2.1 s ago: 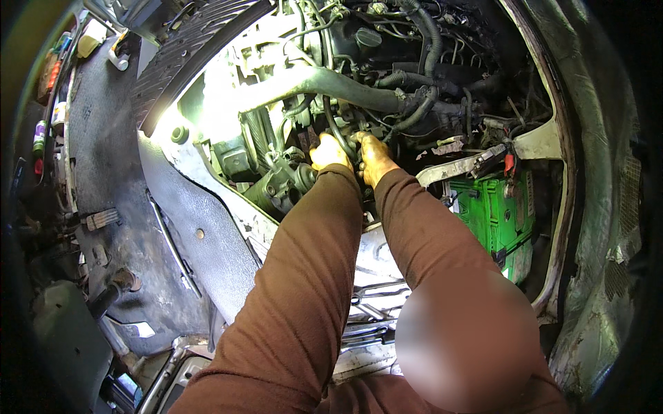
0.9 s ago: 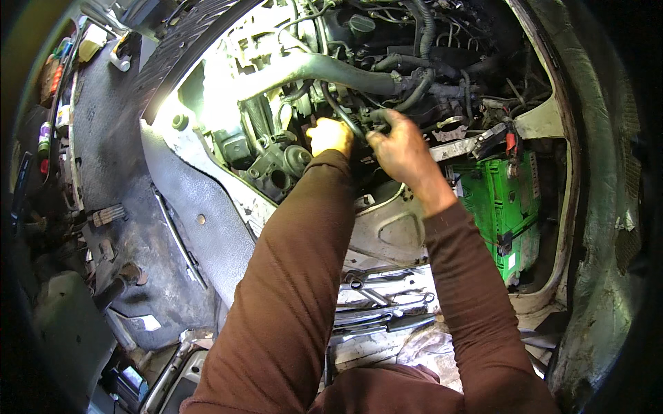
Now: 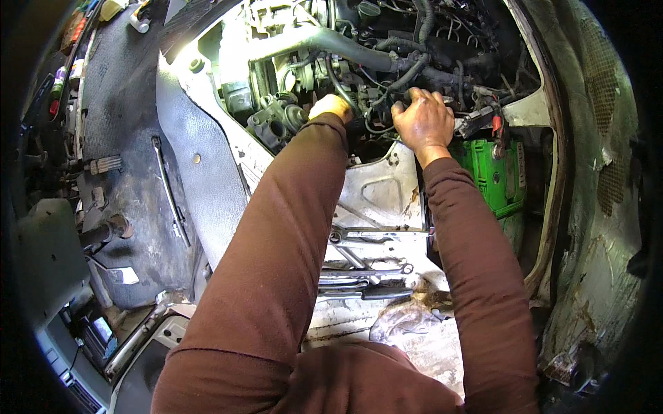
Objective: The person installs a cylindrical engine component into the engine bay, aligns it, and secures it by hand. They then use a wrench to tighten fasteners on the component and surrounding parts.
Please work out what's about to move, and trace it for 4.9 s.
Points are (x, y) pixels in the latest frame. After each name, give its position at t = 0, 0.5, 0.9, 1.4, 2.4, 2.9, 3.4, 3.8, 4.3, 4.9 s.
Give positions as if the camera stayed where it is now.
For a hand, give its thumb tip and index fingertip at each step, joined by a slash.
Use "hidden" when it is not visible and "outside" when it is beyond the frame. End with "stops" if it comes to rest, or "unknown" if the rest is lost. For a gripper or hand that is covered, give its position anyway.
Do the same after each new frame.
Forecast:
left hand: (340, 113)/(337, 111) (347, 114)/(338, 116) (340, 111)/(335, 112) (333, 122)/(331, 121) (337, 113)/(307, 117) (334, 117)/(322, 101) (347, 127)/(356, 103) (340, 125)/(342, 98) (349, 120)/(342, 97) (344, 121)/(334, 101)

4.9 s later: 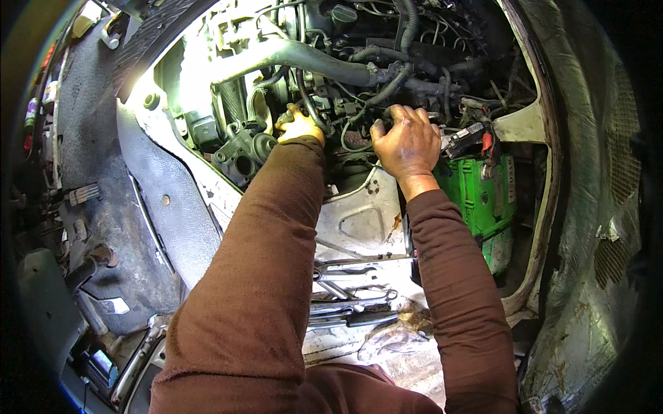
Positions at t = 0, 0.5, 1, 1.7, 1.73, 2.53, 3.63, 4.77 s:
cylindrical metal engine component: (300, 125) (287, 125) (295, 142) (295, 142) (295, 142) (296, 136) stops
left hand: (317, 131)/(306, 110) (311, 123)/(294, 114) (330, 156)/(317, 151) (140, 71)/(127, 60) (135, 72)/(120, 63) (110, 87)/(91, 89) (132, 83)/(108, 85) (135, 100)/(118, 91)
right hand: (381, 124)/(392, 116) (379, 123)/(391, 115) (379, 124)/(394, 113) (383, 123)/(395, 113) (383, 124)/(396, 114) (314, 125)/(306, 118) (296, 127)/(295, 128) (285, 110)/(307, 111)

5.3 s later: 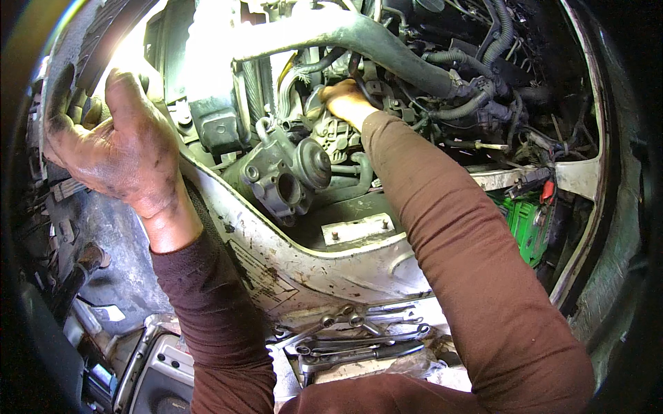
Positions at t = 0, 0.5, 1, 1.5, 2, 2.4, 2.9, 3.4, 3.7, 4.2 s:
cylindrical metal engine component: (333, 124) (324, 132) (327, 130) (341, 146) stops
bright work light: (122, 62) (136, 49) (134, 51) (130, 62) (133, 46) (127, 82) (124, 76) (120, 71) stops
left hand: (125, 76)/(96, 63) (116, 91)/(119, 75) (123, 58)/(90, 42) (127, 60)/(95, 45) (151, 40)/(105, 56) (146, 89)/(110, 70) (241, 340)/(235, 333) (291, 348)/(301, 336) (288, 348)/(292, 342) (333, 350)/(339, 339)
right hand: (323, 91)/(340, 90) (316, 119)/(327, 107) (304, 107)/(309, 109) (422, 92)/(399, 80) (468, 256)/(470, 237) (413, 337)/(413, 323) (386, 342)/(381, 333) (375, 330)/(375, 317) (376, 334)/(378, 316) (355, 356)/(343, 317)

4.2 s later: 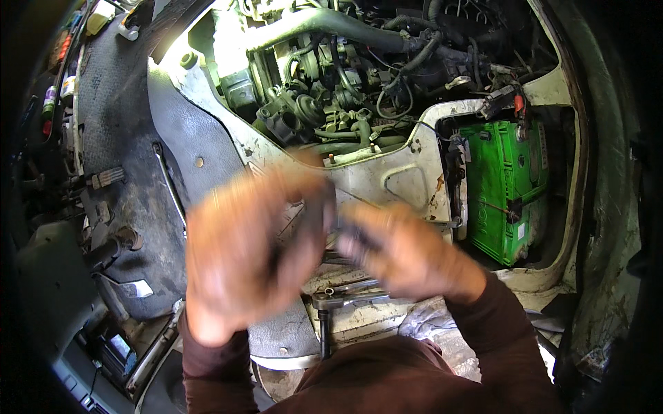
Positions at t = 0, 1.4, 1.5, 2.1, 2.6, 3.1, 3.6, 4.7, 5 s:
left hand: (315, 203)/(307, 162) (280, 63)/(272, 59) (286, 62)/(276, 58) (289, 70)/(278, 63) (296, 69)/(284, 63) (297, 71)/(285, 63) (294, 74)/(281, 64) stops
right hand: (348, 243)/(337, 212) (322, 99)/(325, 98) (329, 96)/(330, 94) (342, 88)/(344, 87) (343, 87)/(344, 87) (362, 96)/(355, 91) (363, 98)/(358, 91) (358, 99)/(354, 101) (360, 101)/(355, 102)

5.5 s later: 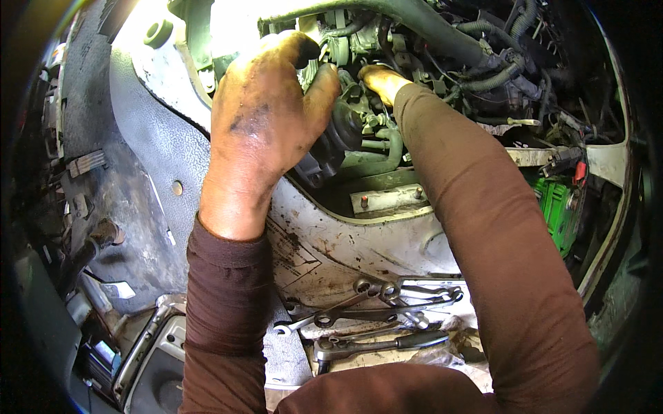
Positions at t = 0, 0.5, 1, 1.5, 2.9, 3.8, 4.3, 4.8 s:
bright work light: (139, 20) (139, 20) (139, 20) (139, 20) (132, 27) (138, 22) (134, 26) (130, 30)
left hand: (339, 69)/(317, 50) (326, 65)/(303, 50) (366, 94)/(354, 85) (369, 81)/(357, 67) (94, 33)/(90, 29) (107, 25)/(93, 26) (92, 36)/(89, 39) (87, 37)/(88, 37)
right hand: (366, 78)/(368, 81) (372, 66)/(363, 65) (361, 63)/(357, 73) (355, 72)/(350, 77) (377, 104)/(380, 104) (387, 108)/(386, 106) (382, 108)/(383, 107) (377, 108)/(380, 104)

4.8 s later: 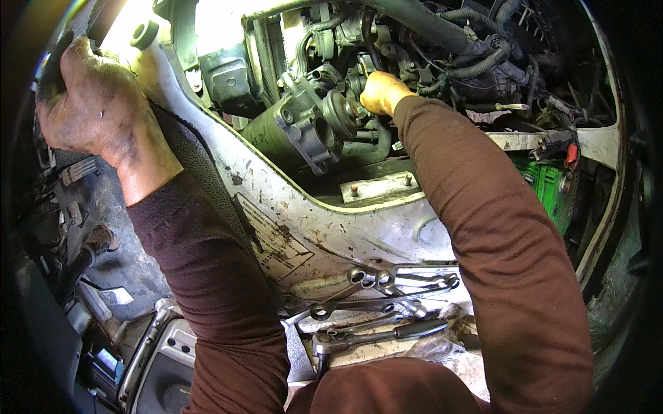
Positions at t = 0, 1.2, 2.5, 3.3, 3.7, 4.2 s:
bright work light: (123, 27) (127, 21) (131, 16) (130, 18) (127, 20) (124, 25)
left hand: (81, 35)/(82, 36) (82, 32)/(84, 31) (89, 25)/(86, 24) (85, 24)/(86, 29) (87, 28)/(86, 30) (82, 37)/(82, 37)

